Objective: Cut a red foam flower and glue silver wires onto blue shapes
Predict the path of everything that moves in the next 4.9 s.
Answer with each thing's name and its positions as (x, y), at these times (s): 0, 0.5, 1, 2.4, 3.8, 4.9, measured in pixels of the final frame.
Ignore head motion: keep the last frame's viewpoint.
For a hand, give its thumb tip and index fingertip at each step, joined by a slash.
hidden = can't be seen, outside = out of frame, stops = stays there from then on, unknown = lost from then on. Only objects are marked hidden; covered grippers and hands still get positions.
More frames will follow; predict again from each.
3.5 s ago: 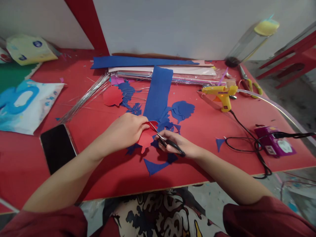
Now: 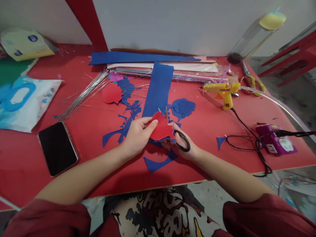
black-handled scissors: (174, 132) (173, 132) (173, 131) (175, 128) (183, 123) (181, 124)
red foam flower with blue backing: (160, 128) (159, 127) (159, 125) (159, 146) (160, 131) (156, 133)
left hand: (161, 120)/(165, 120) (160, 119)/(164, 120) (159, 118)/(162, 119) (163, 135)/(167, 128) (156, 132)/(169, 132) (156, 132)/(164, 132)
right hand: (174, 135)/(166, 134) (172, 136)/(168, 135) (174, 135)/(167, 133) (164, 139)/(173, 125) (171, 130)/(180, 120) (168, 129)/(177, 119)

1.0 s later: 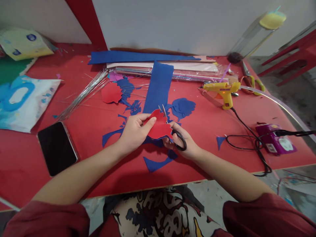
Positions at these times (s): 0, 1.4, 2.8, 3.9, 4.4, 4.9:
black-handled scissors: (173, 131) (175, 128) (183, 123) (181, 123) (177, 123) (177, 124)
red foam flower with blue backing: (159, 125) (159, 145) (160, 131) (156, 132) (156, 132) (157, 135)
left hand: (159, 118)/(162, 119) (163, 134)/(167, 127) (156, 132)/(169, 131) (156, 131)/(164, 132) (153, 131)/(142, 133) (154, 136)/(158, 133)
right hand: (174, 135)/(167, 133) (164, 138)/(173, 124) (171, 130)/(180, 119) (168, 129)/(177, 119) (165, 129)/(174, 118) (165, 128)/(174, 119)

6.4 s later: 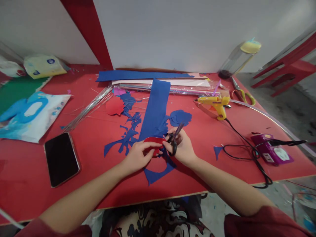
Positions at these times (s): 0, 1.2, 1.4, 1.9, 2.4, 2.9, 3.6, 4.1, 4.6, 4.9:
black-handled scissors: (173, 139) (168, 138) (174, 134) (181, 132) (180, 135) (184, 135) (183, 140) (180, 132) stops
red foam flower with blue backing: (155, 145) (147, 127) (154, 126) (159, 136) (157, 140) (161, 135) (161, 136) (160, 140) (157, 136) (157, 137)
left hand: (155, 149)/(162, 147) (147, 129)/(154, 124) (153, 129)/(162, 125) (156, 133)/(158, 138) (156, 132)/(148, 129) (159, 133)/(152, 133) (155, 134)/(159, 134) (152, 137)/(161, 143) (150, 133)/(161, 131) (149, 133)/(161, 133)
right hand: (163, 144)/(168, 134) (159, 144)/(161, 137) (166, 138)/(167, 132) (168, 135)/(175, 128) (168, 139)/(173, 131) (171, 137)/(179, 130) (172, 140)/(179, 134) (167, 139)/(174, 129) (165, 137)/(173, 128) (166, 138)/(172, 130)

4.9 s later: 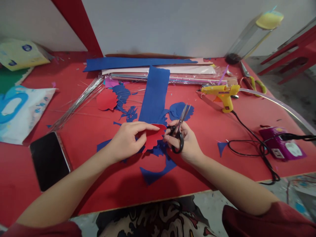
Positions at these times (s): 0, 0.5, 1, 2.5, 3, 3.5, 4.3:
black-handled scissors: (178, 130) (177, 132) (165, 140) (158, 159) stops
red foam flower with blue backing: (154, 136) (154, 137) (138, 124) (127, 146) stops
left hand: (144, 132)/(158, 131) (144, 133)/(159, 131) (128, 121)/(146, 119) (125, 143)/(139, 148) (123, 141)/(139, 147) stops
right hand: (163, 137)/(171, 127) (162, 139)/(168, 128) (162, 146)/(154, 136) (157, 168)/(148, 161) stops

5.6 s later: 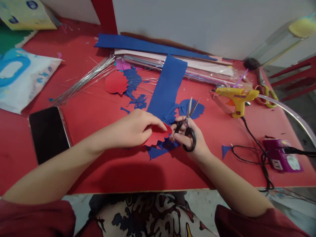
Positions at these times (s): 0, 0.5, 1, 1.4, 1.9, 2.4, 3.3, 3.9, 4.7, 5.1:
black-handled scissors: (188, 126) (197, 123) (185, 131) (185, 129) (184, 134) (185, 143) (184, 144) (184, 146) (182, 146) (181, 144)
red foam flower with blue backing: (157, 134) (172, 130) (166, 142) (164, 142) (159, 132) (157, 137) (156, 140) (155, 142) (154, 142) (152, 140)
left hand: (147, 127)/(166, 132) (164, 130)/(178, 126) (171, 134)/(168, 135) (169, 132)/(163, 135) (164, 119)/(154, 119) (163, 127)/(156, 126) (166, 129)/(160, 127) (165, 129)/(159, 128) (164, 130)/(158, 128) (163, 128)/(157, 126)
right hand: (173, 135)/(177, 122) (178, 128)/(188, 118) (170, 137)/(175, 125) (171, 136)/(174, 125) (181, 143)/(164, 124) (189, 156)/(166, 144) (182, 156)/(164, 143) (180, 156)/(158, 140) (178, 157)/(166, 151) (177, 153)/(159, 138)

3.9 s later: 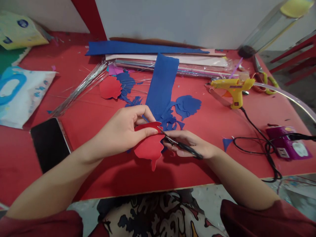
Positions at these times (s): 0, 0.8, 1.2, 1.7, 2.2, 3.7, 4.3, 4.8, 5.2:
black-handled scissors: (179, 144) (177, 145) (177, 143) (176, 144) (174, 144) (172, 142) (171, 143) (175, 144) (181, 143)
red foam flower with blue backing: (150, 143) (149, 144) (146, 142) (138, 142) (134, 141) (130, 139) (130, 140) (138, 138) (151, 139)
left hand: (159, 129)/(152, 129) (157, 130)/(152, 129) (157, 128)/(150, 128) (150, 128)/(142, 127) (145, 127)/(139, 124) (138, 126)/(136, 122) (138, 126)/(136, 121) (149, 123)/(142, 121) (160, 127)/(152, 124)
right hand: (175, 155)/(154, 141) (173, 156)/(162, 150) (173, 152)/(155, 139) (171, 154)/(155, 141) (169, 155)/(155, 141) (168, 154)/(156, 141) (167, 154)/(155, 142) (177, 158)/(155, 140) (185, 155)/(166, 149)

